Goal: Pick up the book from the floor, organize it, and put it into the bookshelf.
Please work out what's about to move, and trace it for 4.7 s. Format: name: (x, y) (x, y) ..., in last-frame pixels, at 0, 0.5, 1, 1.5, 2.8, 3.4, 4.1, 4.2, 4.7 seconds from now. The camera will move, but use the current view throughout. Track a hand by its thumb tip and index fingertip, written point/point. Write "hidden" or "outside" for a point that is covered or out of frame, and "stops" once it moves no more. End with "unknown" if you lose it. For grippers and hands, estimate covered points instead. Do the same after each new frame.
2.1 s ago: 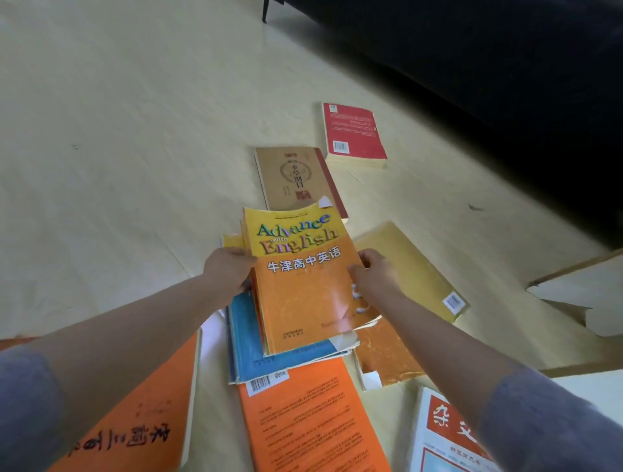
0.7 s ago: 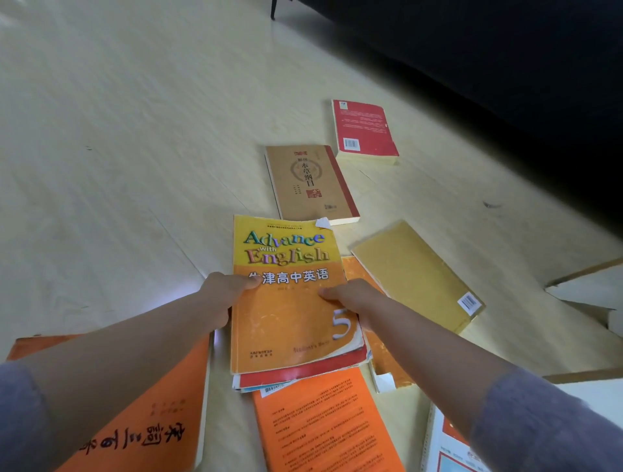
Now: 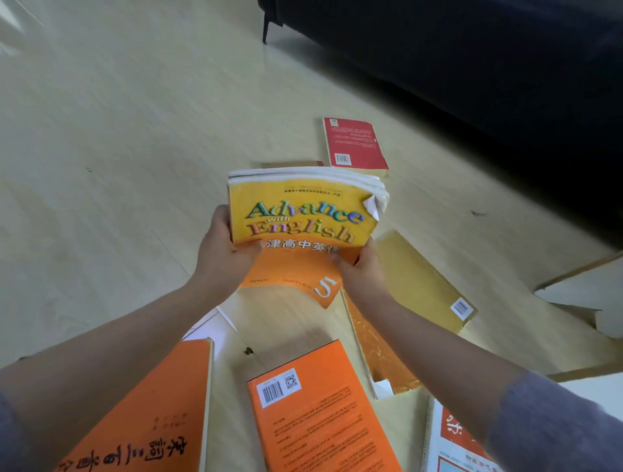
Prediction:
stack of textbooks with yellow-orange Advance with English cover: (300, 238) (302, 233) (297, 241) (308, 242) (351, 231) outside outside outside outside
left hand: (260, 241)/(248, 212) (277, 251)/(260, 223) (261, 255)/(252, 230) (273, 261)/(259, 234) (303, 259)/(300, 234) outside outside outside outside
right hand: (333, 255)/(342, 233) (318, 274)/(327, 239) (343, 266)/(335, 247) (329, 278)/(335, 249) (375, 272)/(377, 266) outside outside outside outside

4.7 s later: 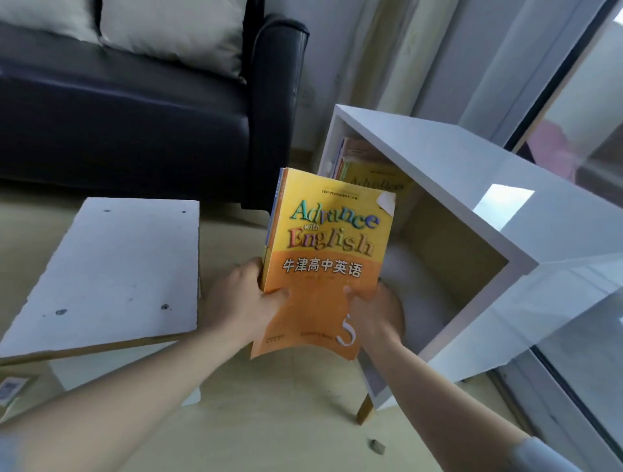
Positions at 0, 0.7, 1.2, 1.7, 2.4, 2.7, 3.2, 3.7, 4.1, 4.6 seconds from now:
stack of textbooks with yellow-orange Advance with English cover: (324, 263) (358, 230) (369, 220) (370, 220) (366, 212) stops
left hand: (290, 284)/(280, 278) (325, 251)/(315, 242) (331, 236)/(328, 235) (331, 231)/(330, 229) (332, 227)/(331, 223) (333, 230)/(328, 222) (332, 236)/(324, 231) (328, 236)/(319, 233) (315, 246)/(311, 242) (269, 340)/(269, 336)
right hand: (353, 284)/(349, 293) (374, 253)/(383, 258) (381, 240)/(393, 243) (365, 251)/(384, 268) (357, 235)/(373, 241) (359, 235)/(372, 241) (360, 231)/(376, 237) (364, 238)/(377, 244) (362, 252)/(371, 260) (309, 345)/(316, 331)

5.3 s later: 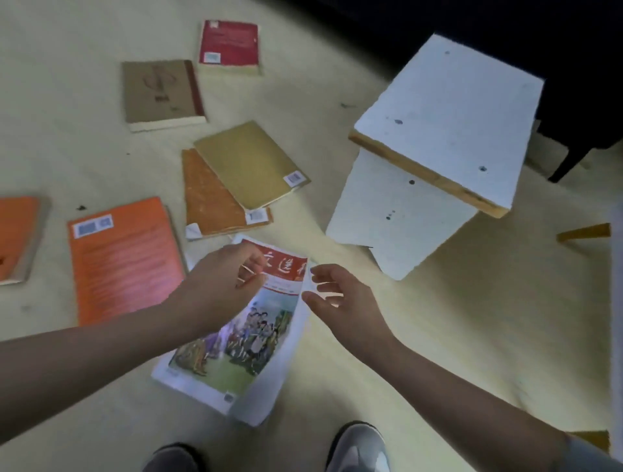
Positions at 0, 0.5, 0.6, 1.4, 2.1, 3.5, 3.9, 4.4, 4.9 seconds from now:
olive-tan math booklet: (251, 164) (251, 164) (251, 164) (251, 164) (255, 167) (139, 256) (134, 259) (135, 254) (133, 262)
worn orange-brown math booklet: (214, 200) (214, 200) (214, 200) (214, 200) (214, 200) (226, 185) (228, 186) (181, 138) (109, 217)
white magazine with red title and illustrated cover: (243, 336) (243, 336) (250, 337) (272, 307) (265, 298) stops
left hand: (261, 270)/(265, 268) (198, 288)/(188, 275) (210, 290)/(197, 278) (167, 268)/(173, 267) (170, 217)/(178, 212) (65, 248)/(75, 243) (64, 246)/(75, 240) (67, 241)/(72, 238) (66, 249)/(74, 245)
right hand: (303, 291)/(308, 272) (246, 297)/(260, 258) (242, 313)/(262, 264) (233, 266)/(242, 233) (257, 181)/(285, 164) (224, 207)/(253, 200) (229, 213)/(254, 202) (182, 142)/(164, 121) (120, 234)/(79, 212)

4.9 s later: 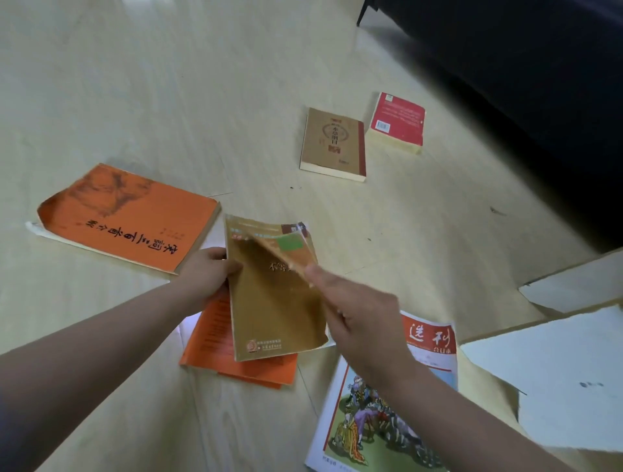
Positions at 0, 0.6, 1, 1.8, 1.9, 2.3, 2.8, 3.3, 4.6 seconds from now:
olive-tan math booklet: (275, 297) (236, 294) (220, 267) stops
worn orange-brown math booklet: (287, 255) (290, 281) (291, 272) stops
blue math booklet: hidden outside outside outside outside outside (48, 393) (117, 323) (279, 296)
left hand: (238, 268)/(245, 265) (232, 270)/(238, 273) (153, 297)/(161, 288) outside (3, 326)/outside (60, 364)/(69, 376) (61, 332)/(20, 301) (113, 255)/(113, 250) (256, 280)/(252, 281)
right hand: (327, 296)/(307, 264) (253, 345)/(250, 304) (209, 309)/(196, 297) (77, 315)/(68, 300) (82, 319)/(73, 304) (121, 302)/(117, 289) (119, 312)/(122, 291) (142, 295)/(146, 288) (360, 332)/(334, 325)

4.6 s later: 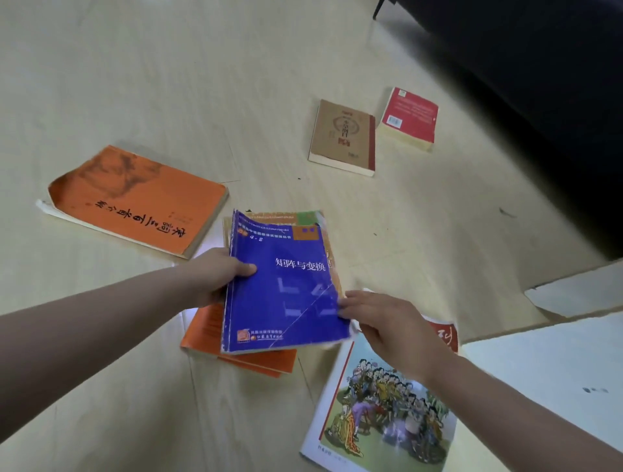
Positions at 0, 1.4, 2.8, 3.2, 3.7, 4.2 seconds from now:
worn orange-brown math booklet: (292, 218) (311, 365) hidden hidden hidden hidden
blue math booklet: (282, 285) (282, 288) (418, 235) (431, 230) (385, 375) (379, 393)
left hand: (260, 267)/(256, 268) (258, 271)/(250, 276) (392, 236)/(386, 222) (399, 220)/(394, 214) (355, 348)/(358, 345) (351, 367)/(345, 374)
right hand: (362, 324)/(336, 316) (320, 311)/(323, 296) (437, 264)/(441, 253) (471, 266)/(467, 260) (436, 399)/(423, 396) (424, 428)/(425, 421)

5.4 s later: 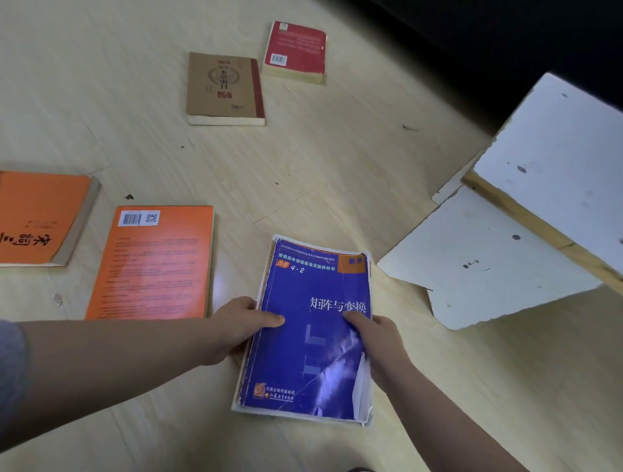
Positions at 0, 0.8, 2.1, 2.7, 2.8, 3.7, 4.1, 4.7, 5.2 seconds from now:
blue math booklet: (309, 331) (300, 313) (303, 236) (310, 243) (311, 244) (311, 245) (364, 66) outside outside
white magazine with red title and illustrated cover: (297, 417) (298, 400) (315, 166) (327, 179) (327, 180) (332, 154) outside hidden outside
left hand: (286, 315)/(276, 315) (273, 304)/(273, 308) (263, 250)/(256, 220) (281, 251)/(273, 217) (283, 252)/(275, 219) (274, 261)/(270, 239) (282, 126)/(289, 70) outside outside
right hand: (341, 306)/(347, 317) (332, 286)/(343, 292) (342, 254)/(354, 250) (340, 261)/(363, 239) (335, 262)/(361, 238) (334, 276)/(351, 254) (412, 161)/(442, 129) outside outside

